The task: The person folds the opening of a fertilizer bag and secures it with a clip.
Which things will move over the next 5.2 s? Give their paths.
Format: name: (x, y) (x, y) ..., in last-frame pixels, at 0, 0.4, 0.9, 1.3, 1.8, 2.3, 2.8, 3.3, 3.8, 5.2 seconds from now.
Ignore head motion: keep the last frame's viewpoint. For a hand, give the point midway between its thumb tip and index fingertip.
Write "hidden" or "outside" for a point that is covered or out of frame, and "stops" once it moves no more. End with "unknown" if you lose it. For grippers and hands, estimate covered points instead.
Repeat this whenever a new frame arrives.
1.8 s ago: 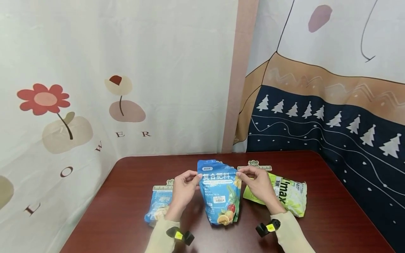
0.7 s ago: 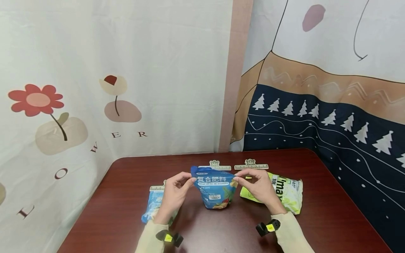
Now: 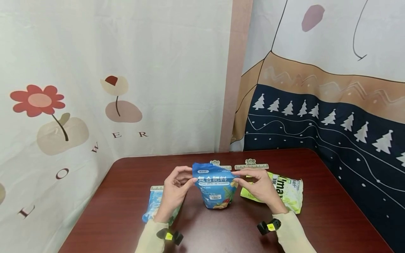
left hand: (188, 175) (192, 177) (193, 180) (195, 182) (193, 185) (195, 185) (209, 185) (210, 184) (206, 184) (200, 185)
right hand: (229, 177) (228, 178) (228, 179) (228, 181) (226, 186) (226, 185) (213, 185) (211, 186) (214, 185) (219, 184)

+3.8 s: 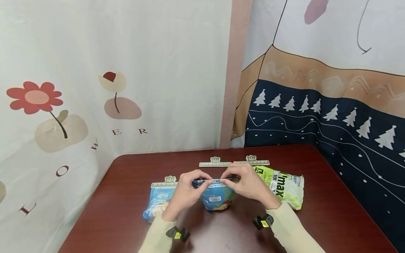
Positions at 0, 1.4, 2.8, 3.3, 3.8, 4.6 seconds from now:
left hand: (207, 182) (201, 182) (191, 184) stops
right hand: (215, 182) (220, 181) (228, 182) (228, 181) (226, 170) (217, 162)

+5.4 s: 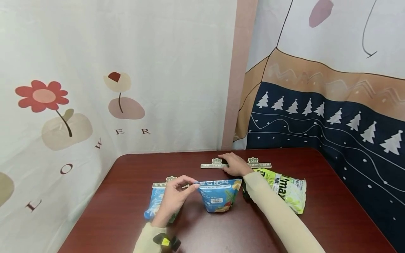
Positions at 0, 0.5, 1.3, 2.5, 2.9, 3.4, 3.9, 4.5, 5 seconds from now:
white sealing clip with crown-shaped handle: (216, 165) (216, 165) (215, 166) (223, 165) (226, 162) (229, 163) (231, 165) (232, 168) (228, 175)
right hand: (215, 162) (213, 163) (210, 165) (224, 161) (227, 160) (230, 161) (233, 162) (235, 164) (231, 171)

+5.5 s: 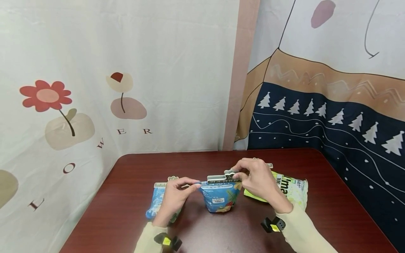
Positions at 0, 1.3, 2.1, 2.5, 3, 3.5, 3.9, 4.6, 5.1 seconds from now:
blue fertilizer pouch: (220, 196) (219, 197) (220, 197) (220, 197) (220, 197) (220, 197) (220, 197) (218, 201) (215, 204)
white sealing clip with crown-shaped handle: (225, 179) (217, 183) (218, 182) (220, 183) (220, 182) (220, 182) (219, 181) (217, 177) (215, 177)
right hand: (228, 175) (218, 179) (214, 181) (221, 181) (232, 184) (233, 184) (233, 184) (230, 181) (225, 182)

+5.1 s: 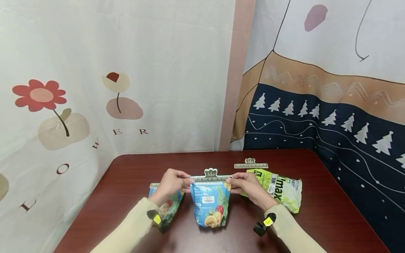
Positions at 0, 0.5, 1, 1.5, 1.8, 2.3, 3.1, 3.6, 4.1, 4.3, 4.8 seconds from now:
left hand: (187, 180) (187, 183) (185, 187) (183, 188) (184, 188) (188, 181) (217, 179) (244, 190) (251, 198) (256, 202) (257, 201)
right hand: (221, 182) (218, 184) (218, 188) (218, 190) (218, 190) (221, 181) (244, 164) (253, 167) (257, 170) (259, 171) (260, 174)

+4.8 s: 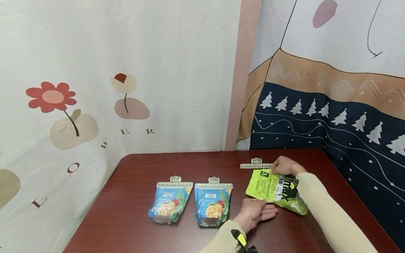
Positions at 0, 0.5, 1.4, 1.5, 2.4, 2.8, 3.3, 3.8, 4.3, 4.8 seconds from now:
lime green fertilizer bag: (278, 190) (279, 189) (276, 188) (275, 188) (269, 187) (270, 190) stops
left hand: (264, 202) (262, 199) (254, 187) (253, 185) (248, 178) (248, 181) (248, 182) (247, 180) (247, 184) (250, 181)
right hand: (267, 174) (268, 172) (273, 168) (273, 168) (283, 177) (287, 183) (287, 183) (287, 183) (287, 184) (283, 181)

